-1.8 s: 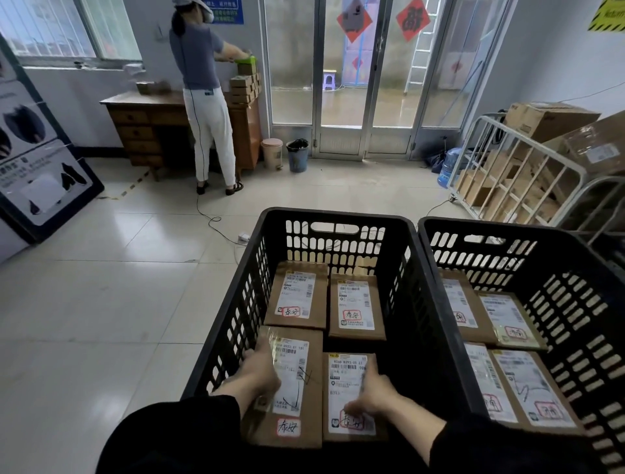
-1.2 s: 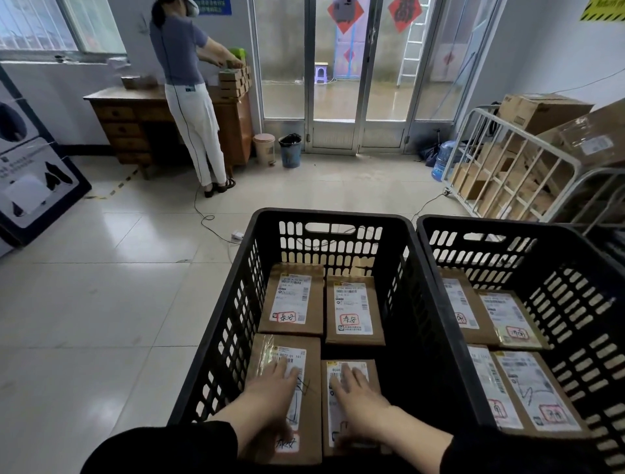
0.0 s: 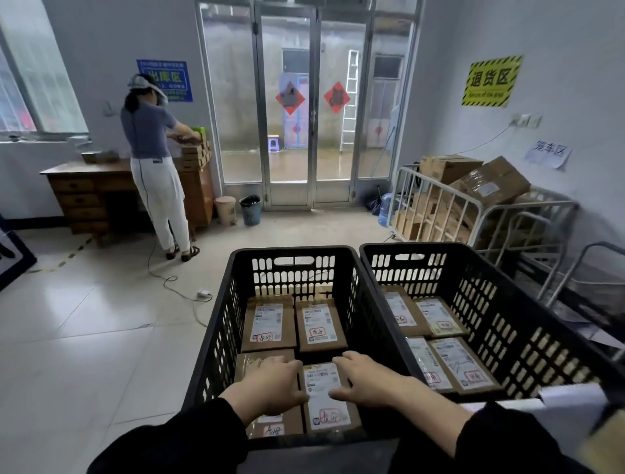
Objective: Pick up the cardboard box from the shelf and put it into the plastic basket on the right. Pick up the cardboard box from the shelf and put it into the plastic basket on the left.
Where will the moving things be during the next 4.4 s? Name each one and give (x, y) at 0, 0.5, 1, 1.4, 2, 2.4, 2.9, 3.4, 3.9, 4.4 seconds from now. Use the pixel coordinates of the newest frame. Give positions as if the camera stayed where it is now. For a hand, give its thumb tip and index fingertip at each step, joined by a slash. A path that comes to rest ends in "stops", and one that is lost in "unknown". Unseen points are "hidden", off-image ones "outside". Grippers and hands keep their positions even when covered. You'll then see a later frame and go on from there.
left hand: (311, 393)/(303, 362) (385, 433)/(376, 382) outside unknown
right hand: (327, 392)/(333, 352) (419, 450)/(426, 405) outside unknown

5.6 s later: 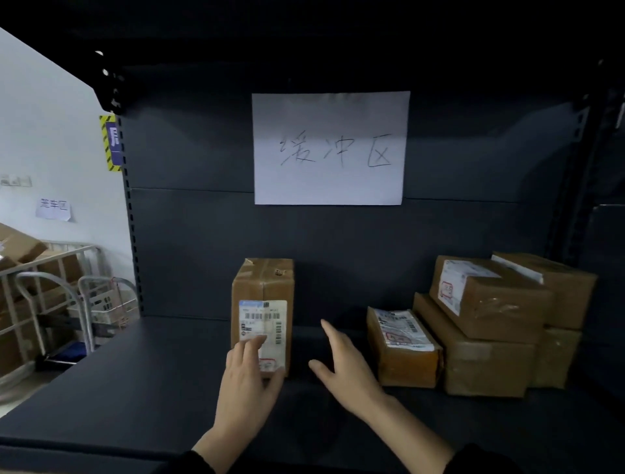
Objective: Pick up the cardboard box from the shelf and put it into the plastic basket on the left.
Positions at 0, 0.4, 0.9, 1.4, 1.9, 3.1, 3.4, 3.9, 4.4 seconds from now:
tall cardboard box with blue-topped label: (263, 315) (263, 315) (263, 315) (263, 315) (263, 315) (262, 314) (267, 316) (279, 330) (193, 358)
small orange-brown box with blue-topped label: (403, 346) (403, 346) (386, 345) (359, 343) (351, 350) (320, 328) (325, 329) (343, 338) (281, 353)
left hand: (281, 367)/(265, 335) (374, 347)/(356, 324) (367, 331)/(363, 330) (335, 378)/(330, 344) (273, 373)/(256, 352) (261, 342)/(247, 320) (266, 342)/(253, 322) (272, 351)/(256, 332) (187, 384)/(165, 362)
right hand: (308, 358)/(321, 313) (403, 349)/(409, 317) (402, 336)/(417, 329) (367, 381)/(388, 341) (351, 372)/(376, 332) (318, 338)/(337, 314) (325, 337)/(343, 314) (342, 341)/(358, 318) (276, 354)/(295, 322)

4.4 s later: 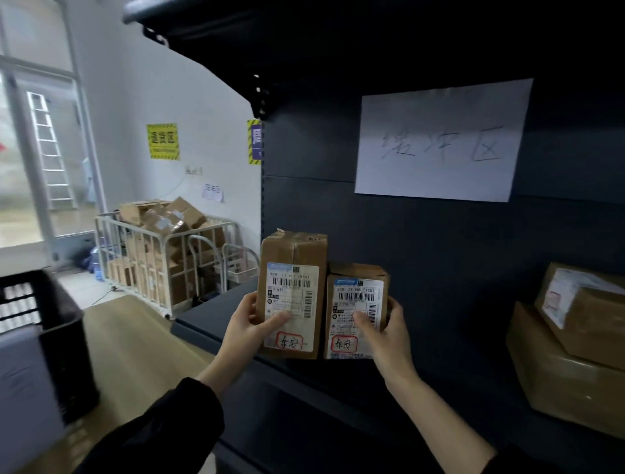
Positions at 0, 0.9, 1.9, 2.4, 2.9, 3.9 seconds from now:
tall cardboard box with blue-topped label: (293, 294) outside outside outside outside outside
small orange-brown box with blue-topped label: (356, 312) outside outside outside outside outside
left hand: (287, 314)/(275, 297) outside outside outside outside outside
right hand: (352, 312)/(373, 293) outside outside outside outside outside

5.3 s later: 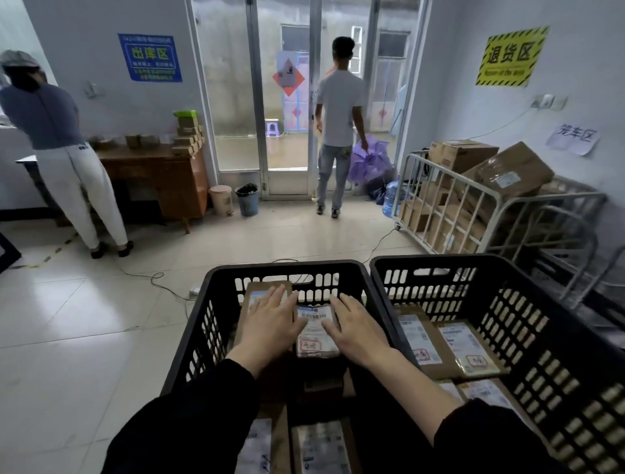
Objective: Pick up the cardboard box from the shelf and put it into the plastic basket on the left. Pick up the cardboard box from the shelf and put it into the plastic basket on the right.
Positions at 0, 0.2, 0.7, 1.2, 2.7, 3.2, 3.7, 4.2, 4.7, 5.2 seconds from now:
left hand: (306, 313)/(296, 283) (324, 320)/(312, 287) (440, 364)/(425, 318) outside unknown
right hand: (321, 315)/(330, 289) (353, 322)/(365, 294) (480, 380)/(494, 344) outside unknown

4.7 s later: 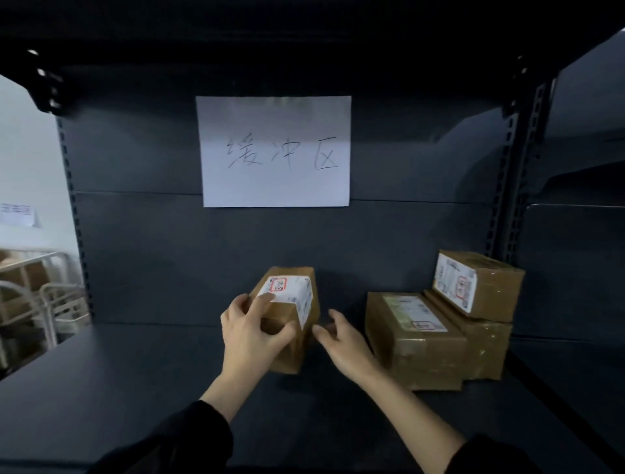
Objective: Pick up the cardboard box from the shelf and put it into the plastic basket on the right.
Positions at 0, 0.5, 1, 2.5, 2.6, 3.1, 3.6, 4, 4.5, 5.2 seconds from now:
cardboard box with label wrapped over its edge: (286, 315) (261, 336) stops
large cardboard box with green-tinted label: (414, 339) (414, 339) (414, 339) (364, 320) (365, 321) (338, 315) stops
small cardboard box with scribbled label: (477, 284) (477, 284) (477, 284) (477, 284) (477, 284) (477, 284) (477, 284) (478, 284) (473, 288) (385, 329)
left hand: (292, 323)/(273, 293) (294, 338)/(271, 316) (377, 339)/(367, 316) (347, 368)/(329, 327) (352, 359)/(322, 315) (438, 370)/(428, 321) (459, 374)/(448, 327) (446, 362)/(437, 319) (440, 378)/(430, 336) (358, 396)/(355, 335)
right hand: (312, 324)/(323, 306) (325, 344)/(339, 318) (427, 326)/(430, 306) (375, 366)/(391, 336) (383, 360)/(404, 328) (468, 346)/(485, 311) (520, 335)/(534, 300) (485, 279)/(508, 252) (482, 284)/(503, 263) (398, 362)/(431, 331)

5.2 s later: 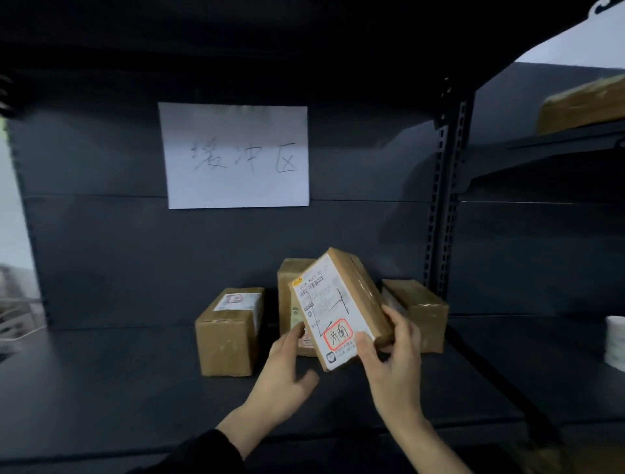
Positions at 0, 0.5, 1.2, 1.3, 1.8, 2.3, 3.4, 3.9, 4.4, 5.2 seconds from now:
cardboard box with label wrapped over its edge: (230, 329) (230, 329) (219, 324) (218, 323) (211, 322) (208, 322) (138, 340) outside hidden hidden
small cardboard box with scribbled label: (339, 308) (278, 349) (265, 347) (262, 344) (255, 342) (257, 324) (221, 337) (121, 386) outside hidden
left hand: (318, 368)/(315, 316) (243, 394)/(245, 340) (199, 311)/(192, 316) (200, 311)/(195, 317) (194, 301)/(185, 309) (194, 304)/(191, 309) (113, 387)/(98, 348) outside unknown
right hand: (347, 331)/(376, 306) (286, 365)/(294, 356) (270, 341)/(280, 333) (268, 336)/(276, 327) (240, 351)/(269, 321) (248, 332)/(269, 305) (202, 388)/(237, 340) (91, 470)/(141, 391) outside unknown

